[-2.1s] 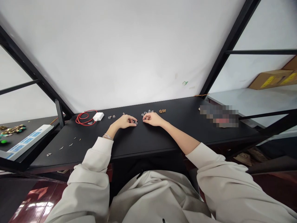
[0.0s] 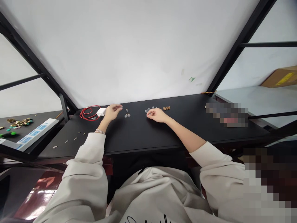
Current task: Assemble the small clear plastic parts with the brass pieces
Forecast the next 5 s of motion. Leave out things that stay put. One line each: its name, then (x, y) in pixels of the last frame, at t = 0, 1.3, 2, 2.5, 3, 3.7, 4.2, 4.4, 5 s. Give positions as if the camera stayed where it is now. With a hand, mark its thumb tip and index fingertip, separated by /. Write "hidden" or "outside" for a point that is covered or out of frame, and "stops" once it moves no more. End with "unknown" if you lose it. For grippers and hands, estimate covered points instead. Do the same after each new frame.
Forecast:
small clear plastic parts: (121, 108) (144, 113) (144, 116) (145, 117) (144, 116) (144, 118) hidden hidden hidden
left hand: (123, 108)/(122, 107) (144, 115)/(144, 112) (145, 118)/(143, 116) (145, 119)/(143, 117) (146, 119)/(143, 118) stops
right hand: (147, 116)/(147, 116) (143, 114)/(145, 113) (143, 117)/(145, 115) (145, 116)/(145, 114) (143, 117)/(144, 115) (143, 118)/(143, 116) (143, 118)/(142, 117) (142, 117)/(143, 117) (147, 110)/(148, 111)

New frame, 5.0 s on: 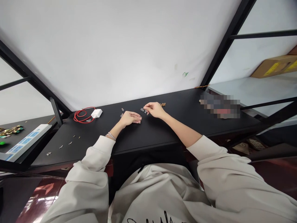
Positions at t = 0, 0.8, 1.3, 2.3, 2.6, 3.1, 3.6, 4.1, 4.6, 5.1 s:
small brass piece: hidden hidden hidden hidden (164, 105) (139, 115) (139, 114) (139, 114) (139, 112) hidden
left hand: (143, 119)/(140, 117) (143, 119)/(140, 117) (143, 119)/(140, 117) (141, 117)/(140, 116) (141, 117)/(139, 115) (141, 116)/(138, 115) (142, 116)/(137, 115) (141, 115)/(139, 114) stops
right hand: (142, 108)/(143, 109) (162, 98)/(163, 98) (163, 108)/(163, 105) unknown

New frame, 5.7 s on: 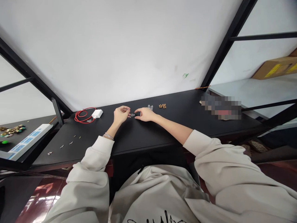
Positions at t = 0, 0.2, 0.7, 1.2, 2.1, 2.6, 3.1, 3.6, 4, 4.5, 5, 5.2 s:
left hand: (131, 111)/(131, 110) (130, 110)/(129, 109) (137, 112)/(134, 111) (136, 115)/(135, 114) (136, 117)/(136, 117) (138, 118)/(136, 118) (137, 115)/(136, 114) stops

